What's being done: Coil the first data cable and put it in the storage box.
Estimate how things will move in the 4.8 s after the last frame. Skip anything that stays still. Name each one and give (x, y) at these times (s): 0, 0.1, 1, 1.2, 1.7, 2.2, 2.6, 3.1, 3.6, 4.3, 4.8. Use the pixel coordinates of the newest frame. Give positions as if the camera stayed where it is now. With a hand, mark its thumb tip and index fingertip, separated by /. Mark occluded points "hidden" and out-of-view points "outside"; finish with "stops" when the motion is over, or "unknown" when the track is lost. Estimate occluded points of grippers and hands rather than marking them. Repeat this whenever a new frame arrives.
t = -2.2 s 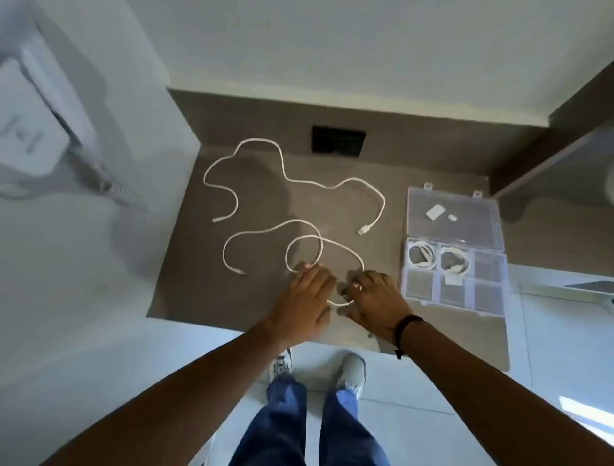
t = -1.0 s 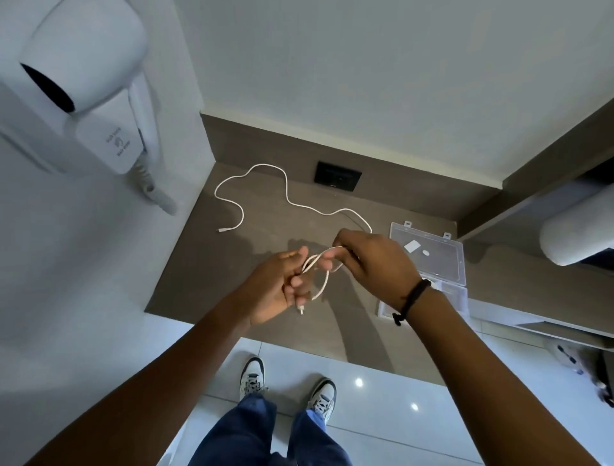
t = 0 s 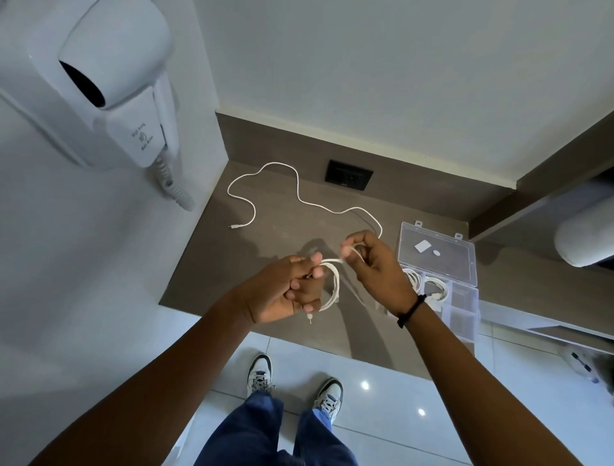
white data cable: (328, 282) (327, 272) (319, 250) (309, 253) (329, 247) (330, 246) (383, 290) (415, 298) (410, 305) (406, 308) (405, 307)
left hand: (323, 254)/(320, 274) (317, 244)/(319, 259) (308, 233)/(319, 239) (302, 233)/(321, 235) (321, 231)/(333, 238) (319, 235)/(332, 240) (378, 286)/(390, 287) (404, 296)/(398, 293) (394, 300)/(397, 300) (401, 305)/(398, 295) (402, 309)/(398, 296)
right hand: (344, 250)/(347, 249) (356, 246)/(352, 256) (336, 284)/(332, 274) (316, 289)/(317, 287) (354, 271)/(336, 260) (348, 260)/(335, 262) (400, 303)/(392, 299) (426, 308)/(425, 309) (423, 308)/(423, 306) (421, 313)/(417, 309) (414, 315)/(417, 302)

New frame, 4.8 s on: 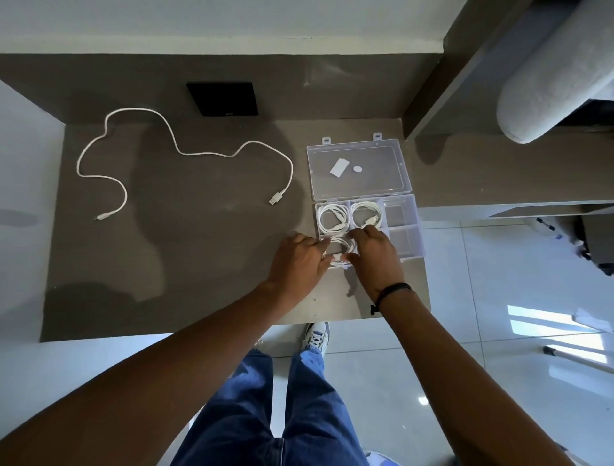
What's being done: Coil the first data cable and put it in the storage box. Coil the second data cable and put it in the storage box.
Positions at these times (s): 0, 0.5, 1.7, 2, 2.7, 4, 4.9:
white data cable: (181, 153) (181, 153) (181, 153) (181, 153) (177, 159) (183, 205) (188, 204)
left hand: (331, 255)/(327, 239) (330, 259)/(329, 239) (318, 239)/(316, 236) (288, 203)/(279, 188) (183, 161)/(189, 180) (136, 183)/(142, 186) (126, 189)/(132, 180)
right hand: (349, 256)/(349, 240) (347, 252)/(346, 244) (355, 239)/(348, 242) (298, 179)/(277, 163) (228, 168)/(227, 169) (168, 272)/(168, 271) (163, 262)/(185, 253)

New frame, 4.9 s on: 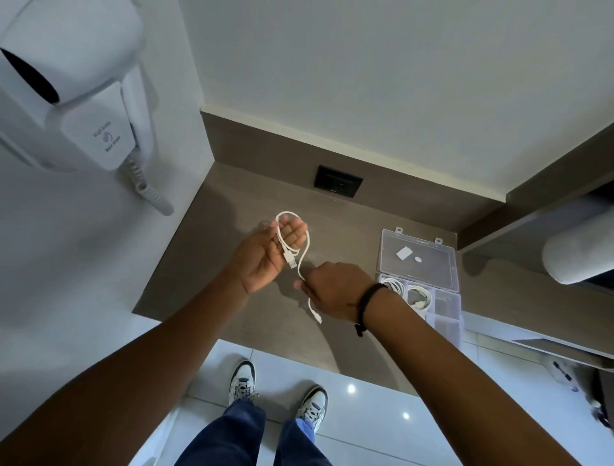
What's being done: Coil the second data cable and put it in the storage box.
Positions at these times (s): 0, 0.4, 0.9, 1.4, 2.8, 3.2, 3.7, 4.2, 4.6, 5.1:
white data cable: (293, 245) (297, 251) (300, 246) (323, 279) (411, 314) (434, 323) (424, 320) (419, 325) (417, 329) (412, 326)
left hand: (280, 224)/(294, 220) (302, 244)/(315, 247) (293, 223)/(304, 223) (331, 257)/(343, 276) (407, 304)/(417, 313) (430, 319)/(429, 312) (421, 310)/(423, 305) (417, 318)/(421, 307) (413, 321)/(416, 312) (415, 333)/(408, 316)
right hand: (296, 281)/(305, 280) (299, 269)/(301, 268) (305, 297)/(302, 284) (341, 243)/(332, 246) (432, 320)/(418, 310) (447, 333)/(446, 322) (436, 323)/(436, 319) (431, 321)/(432, 316) (431, 323)/(427, 321) (410, 335)/(417, 322)

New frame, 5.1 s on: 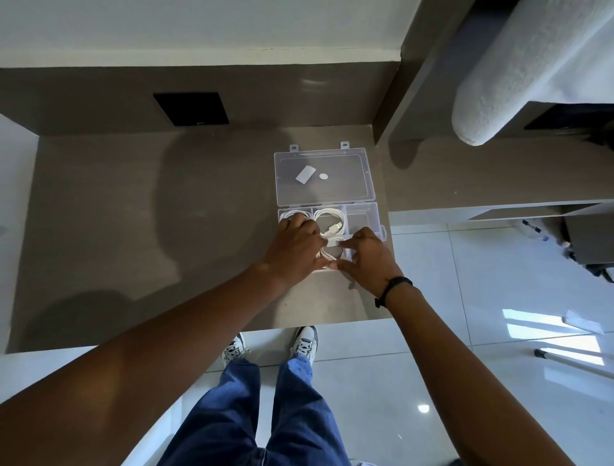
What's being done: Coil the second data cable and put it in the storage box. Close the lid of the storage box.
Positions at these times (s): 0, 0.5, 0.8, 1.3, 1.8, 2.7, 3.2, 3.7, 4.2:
clear plastic storage box with hinged lid: (327, 208) (327, 208) (327, 208) (327, 208) (325, 207) (326, 237) (327, 237) (328, 214) (331, 148)
left hand: (331, 261)/(324, 243) (327, 254)/(317, 244) (331, 257)/(319, 244) (321, 256)/(318, 244) (271, 197)/(287, 207) (296, 279)/(302, 248) (296, 271)/(303, 245) (307, 286)/(295, 237) (319, 216)/(301, 169)
right hand: (330, 264)/(339, 245) (341, 261)/(336, 261) (337, 260)/(339, 244) (337, 259)/(339, 245) (378, 217)/(368, 208) (357, 278)/(354, 243) (360, 278)/(356, 244) (334, 280)/(352, 238) (341, 206)/(355, 165)

